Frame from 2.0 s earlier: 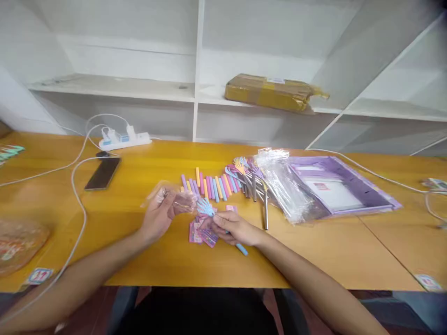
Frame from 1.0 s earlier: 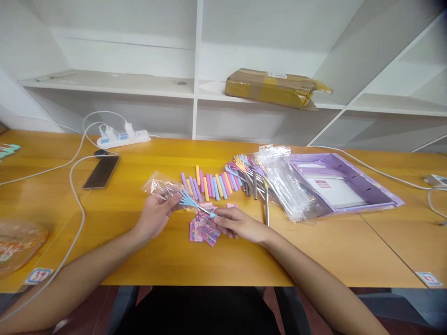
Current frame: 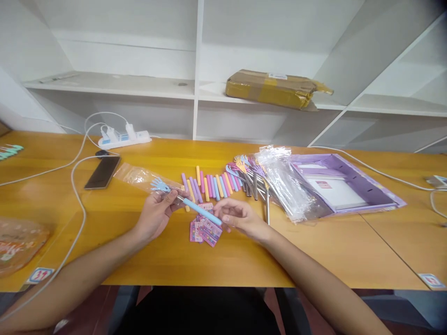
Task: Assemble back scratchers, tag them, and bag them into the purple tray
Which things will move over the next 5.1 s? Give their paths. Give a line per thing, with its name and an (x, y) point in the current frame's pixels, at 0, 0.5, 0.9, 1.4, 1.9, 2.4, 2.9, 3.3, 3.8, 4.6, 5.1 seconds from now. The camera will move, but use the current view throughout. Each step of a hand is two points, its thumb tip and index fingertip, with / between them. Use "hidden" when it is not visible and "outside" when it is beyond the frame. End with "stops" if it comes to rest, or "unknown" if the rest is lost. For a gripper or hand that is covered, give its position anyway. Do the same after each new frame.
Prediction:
blue back scratcher: (187, 202) (179, 199) (173, 198) (181, 196) (188, 201) (190, 203) (208, 242) (197, 262) (202, 265) stops
clear plastic bag: (150, 183) (162, 189) (165, 189) (175, 190) (182, 188) (183, 189) (209, 254) (197, 269) (207, 271) (205, 266) (204, 267)
pink paper tag: hidden hidden hidden hidden hidden hidden hidden hidden (188, 205) (198, 208) (200, 212)
left hand: (178, 191)/(181, 194) (186, 200)/(190, 202) (200, 221)/(205, 223) (198, 219)/(201, 210) (206, 236)/(207, 228) (204, 233)/(204, 230) (205, 248)/(205, 247) (194, 214)/(198, 192) (193, 208)/(195, 199) (192, 205)/(191, 204) (190, 200)/(191, 203)
right hand: (221, 219)/(214, 213) (212, 220)/(216, 210) (205, 241)/(202, 213) (212, 237)/(206, 236) (206, 231)/(205, 221) (207, 227)/(211, 224) (207, 237)/(204, 237) (197, 262)/(203, 269) (203, 258)/(209, 262) (213, 223)/(216, 217) (216, 213)/(214, 213)

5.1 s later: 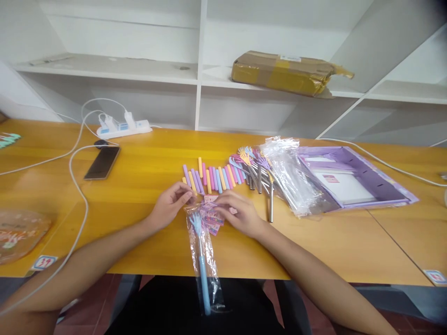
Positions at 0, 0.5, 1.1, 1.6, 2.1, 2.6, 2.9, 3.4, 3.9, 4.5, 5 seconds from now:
left hand: (191, 193)/(192, 195) (199, 203)/(196, 203) (196, 197)/(192, 196) (196, 197)/(192, 196) (193, 196)/(190, 194) (189, 192)/(186, 191) (189, 196)/(192, 191) (197, 203)/(197, 197) (197, 201)/(199, 202) (193, 202)/(199, 204) (198, 203)/(198, 202)
right hand: (217, 206)/(215, 206) (215, 206)/(214, 205) (213, 204)/(210, 202) (212, 206)/(208, 201) (212, 214)/(200, 207) (210, 215)/(195, 203) (213, 213)/(202, 193) (217, 208)/(207, 188) (220, 213)/(206, 195) (219, 217)/(202, 207) (219, 213)/(209, 206)

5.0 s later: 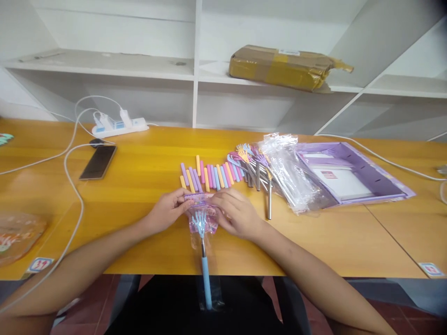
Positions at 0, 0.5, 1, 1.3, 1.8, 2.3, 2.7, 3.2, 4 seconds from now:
blue back scratcher: (205, 259) (203, 231) (297, 143) (338, 146) hidden hidden hidden hidden hidden
clear plastic bag: (206, 257) (203, 227) (301, 128) (337, 138) hidden hidden hidden hidden hidden
pink paper tag: (198, 200) (179, 180) (307, 80) (340, 112) hidden hidden hidden hidden hidden
yellow handle grip: (183, 182) (183, 182) (183, 182) (183, 182) (183, 182) (185, 189) (177, 185) (173, 183) (197, 193)
telescopic rod with yellow claw: hidden hidden hidden hidden hidden hidden (260, 172) (290, 157) (243, 180)
left hand: (196, 201)/(196, 201) (189, 195)/(182, 184) (180, 185)/(184, 187) (184, 190)/(187, 192) (177, 185)/(183, 183) (184, 191)/(188, 192) (179, 194)/(179, 191) (171, 190)/(173, 172) (191, 199)/(190, 204)
right hand: (217, 211)/(207, 205) (207, 245)/(203, 233) (291, 154)/(300, 138) (332, 161)/(334, 151) (310, 163)/(309, 169) (264, 165)/(265, 172) (251, 171)/(255, 175) (293, 153)/(282, 158) (252, 172)/(241, 179)

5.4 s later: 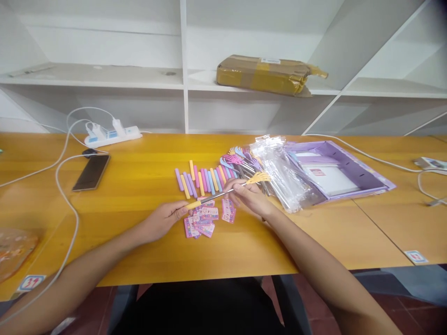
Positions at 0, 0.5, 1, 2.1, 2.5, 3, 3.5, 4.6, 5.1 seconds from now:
yellow handle grip: (191, 206) (186, 198) (181, 209) (175, 199) (178, 215) (129, 223) (131, 228) (180, 232) (107, 214)
telescopic rod with yellow claw: (232, 190) (223, 186) (216, 202) (202, 197) (209, 213) (241, 218) (240, 217) (201, 227) (221, 205)
left hand: (190, 208)/(193, 215) (183, 202)/(186, 201) (187, 212)/(187, 208) (184, 204)/(185, 200) (170, 216)/(169, 221) (126, 227)/(122, 232) (117, 233)/(120, 236) (176, 235)/(175, 236) (104, 212)/(105, 218)
right hand: (236, 185)/(225, 193) (253, 164)/(240, 165) (233, 178)/(227, 195) (210, 203)/(210, 193) (245, 207)/(234, 204) (340, 217)/(332, 206) (335, 211)/(331, 207) (228, 229)/(221, 229) (320, 200)/(313, 190)

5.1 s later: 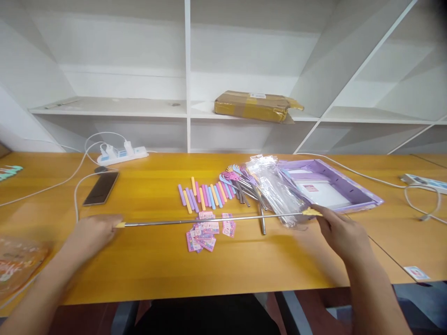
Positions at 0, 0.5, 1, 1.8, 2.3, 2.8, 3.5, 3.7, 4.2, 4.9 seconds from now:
yellow handle grip: (119, 225) (134, 230) (167, 216) (182, 227) (126, 215) (134, 215) (188, 217) (183, 209) (180, 211) (184, 211)
telescopic rod with yellow claw: (222, 219) (231, 222) (215, 209) (204, 226) (224, 213) (235, 206) (206, 205) (198, 196) (197, 199) (199, 195)
left hand: (115, 224)/(115, 231) (126, 229)/(127, 236) (157, 219)/(160, 224) (168, 228)/(172, 233) (117, 214)/(118, 220) (138, 218)/(134, 217) (198, 217)/(189, 228) (189, 209)/(187, 217) (188, 211)/(188, 215) (190, 214)/(194, 215)
right hand: (315, 215)/(308, 206) (320, 218)/(320, 222) (265, 214)/(264, 215) (229, 226)/(227, 228) (311, 217)/(309, 215) (321, 204)/(319, 211) (226, 203)/(227, 205) (231, 186)/(235, 191) (263, 179)/(275, 172) (255, 174)/(249, 180)

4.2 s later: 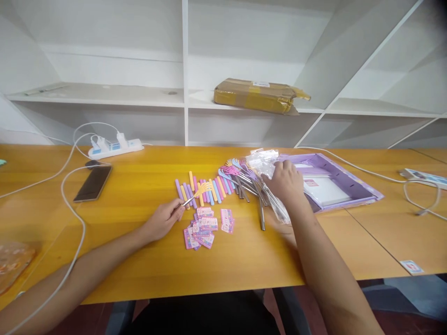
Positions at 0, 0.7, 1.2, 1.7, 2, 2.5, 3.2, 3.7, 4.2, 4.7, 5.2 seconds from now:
yellow handle grip: (177, 208) (181, 208) (183, 213) (185, 218) (211, 219) (224, 238) hidden hidden hidden hidden hidden
telescopic rod with yellow claw: (195, 195) (196, 191) (201, 196) (205, 200) (227, 189) (224, 198) (213, 230) (206, 207) (199, 216) (203, 208) (197, 217)
clear plastic bag: hidden (264, 161) (202, 213) (201, 227) (187, 215) (171, 197) (158, 201) (147, 202) (158, 204) (159, 202) hidden
left hand: (185, 208)/(186, 212) (188, 211)/(191, 212) (205, 238)/(205, 239) (202, 239)/(197, 243) (184, 210)/(182, 215) (171, 202)/(172, 195) (183, 213)/(190, 201) (174, 199)/(170, 203) stops
right hand: (264, 173)/(275, 166) (257, 170)/(250, 176) (206, 211)/(206, 206) (202, 209)/(200, 214) (226, 188)/(223, 196) (205, 212)/(207, 215) (211, 222)/(203, 221) (211, 214)/(217, 223) (207, 219)/(197, 214) (209, 213)/(201, 197) (205, 221)/(198, 199)

